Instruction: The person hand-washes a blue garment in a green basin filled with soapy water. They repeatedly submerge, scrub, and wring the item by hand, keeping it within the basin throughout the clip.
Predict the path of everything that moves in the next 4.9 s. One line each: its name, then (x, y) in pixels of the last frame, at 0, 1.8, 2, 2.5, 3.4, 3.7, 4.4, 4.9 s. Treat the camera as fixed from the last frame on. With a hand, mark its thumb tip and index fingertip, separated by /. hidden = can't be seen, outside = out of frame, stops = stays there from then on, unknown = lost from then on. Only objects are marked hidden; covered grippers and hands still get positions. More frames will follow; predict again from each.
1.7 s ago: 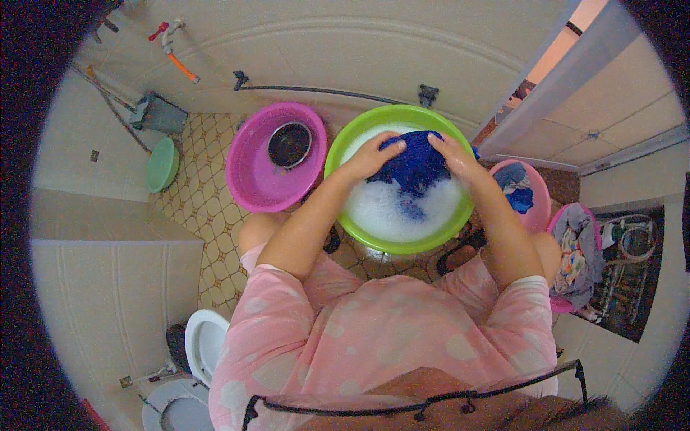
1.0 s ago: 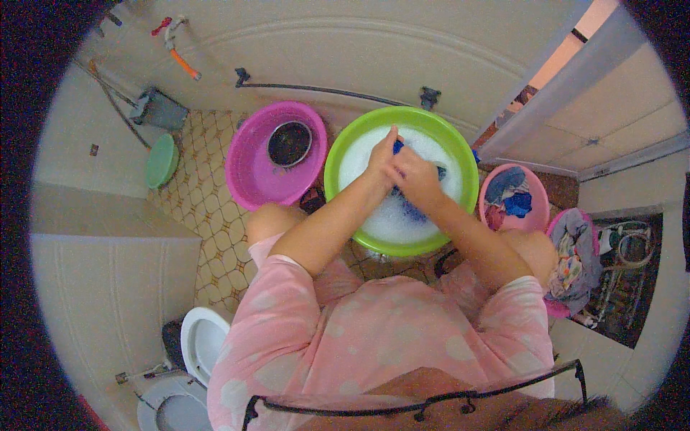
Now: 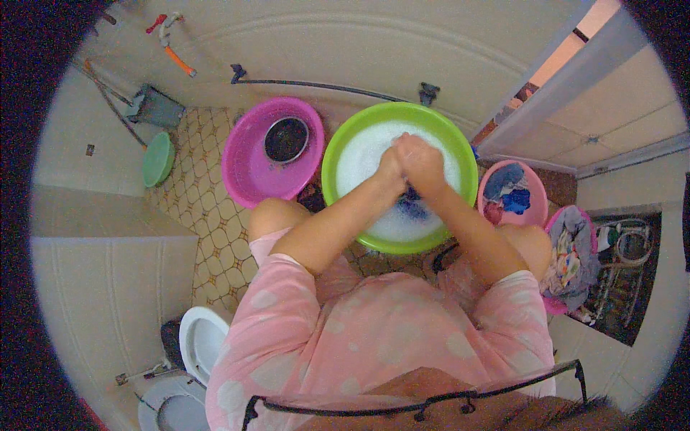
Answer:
dark blue garment: (411, 195) (409, 187) (402, 191) (405, 193) (413, 171) (418, 170) (426, 157) (421, 158)
left hand: (412, 149)/(419, 146) (397, 140)/(400, 150) (394, 135)/(406, 143) (406, 145)/(416, 148) (415, 152)/(413, 135) (414, 163)/(411, 130) (409, 151)/(415, 147) (406, 129)/(418, 134)
right hand: (399, 150)/(404, 147) (402, 152)/(406, 148) (385, 157)/(387, 153) (399, 148)/(405, 151) (422, 138)/(410, 151) (423, 139)/(420, 143) (451, 130)/(445, 121) (438, 122)/(434, 128)

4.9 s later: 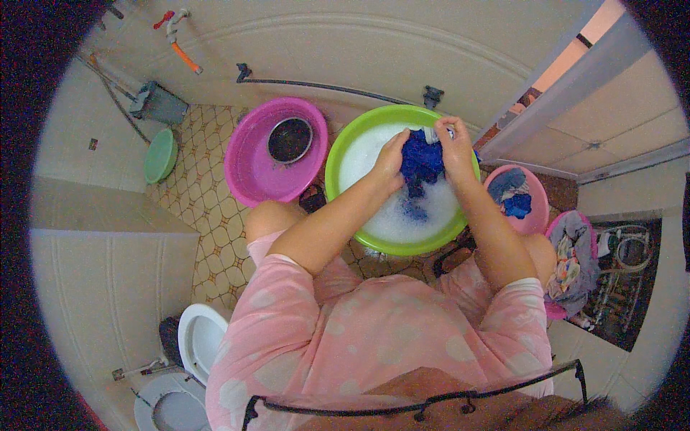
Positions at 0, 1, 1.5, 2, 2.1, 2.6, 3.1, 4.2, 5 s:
dark blue garment: (422, 159) (407, 202) (403, 161) (410, 175) (405, 179) (412, 182) (410, 163) (408, 176) (403, 175)
left hand: (407, 131)/(419, 136) (411, 138)/(422, 147) (381, 132)/(386, 135) (397, 138)/(407, 147) (391, 132)/(406, 142) (398, 135)/(410, 143) (398, 132)/(397, 140) (404, 141)/(415, 143) (402, 140)/(414, 146)
right hand: (438, 124)/(435, 130) (396, 152)/(404, 154) (409, 132)/(413, 132) (408, 147)/(410, 145) (397, 154)/(401, 153) (390, 156)/(396, 159) (411, 135)/(421, 136) (403, 146)/(407, 147) (397, 144)/(406, 151)

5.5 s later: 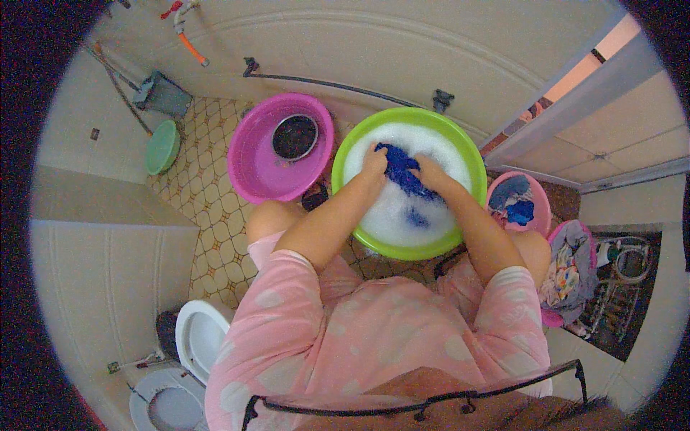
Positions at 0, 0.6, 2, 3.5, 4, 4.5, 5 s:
dark blue garment: (403, 170) (415, 179) (415, 179) (419, 170) (419, 169) (423, 155) (414, 173)
left hand: (388, 146)/(387, 140) (394, 138)/(408, 145) (411, 139)/(426, 149) (407, 134)/(411, 131) (412, 131)/(418, 131) (400, 147)/(400, 136) (396, 153)/(398, 150)
right hand: (411, 170)/(415, 161) (388, 171)/(395, 171) (414, 153)/(419, 153) (421, 144)/(416, 150) (423, 145)/(419, 143) (446, 133)/(440, 130) (423, 153)/(427, 150)

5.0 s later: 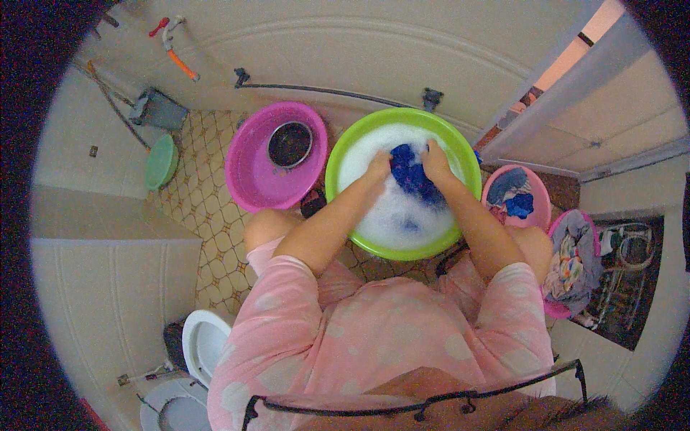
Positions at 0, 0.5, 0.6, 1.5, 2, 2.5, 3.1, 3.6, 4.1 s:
dark blue garment: (412, 173) (420, 181) (415, 182) (419, 172) (404, 169) (425, 161) (416, 176) (419, 175) (419, 171)
left hand: (393, 155)/(395, 151) (411, 143)/(424, 148) (411, 143)/(423, 145) (402, 138)/(417, 143) (388, 156)/(389, 144) (405, 140)/(420, 150) (415, 147)/(427, 148) (419, 148)/(428, 150) (412, 142)/(423, 149)
right hand: (420, 153)/(423, 151) (405, 146)/(412, 147) (402, 148)/(406, 148) (418, 136)/(425, 140) (414, 173)/(416, 165) (433, 130)/(429, 134) (410, 145)/(416, 146) (412, 139)/(418, 144) (419, 138)/(424, 144)

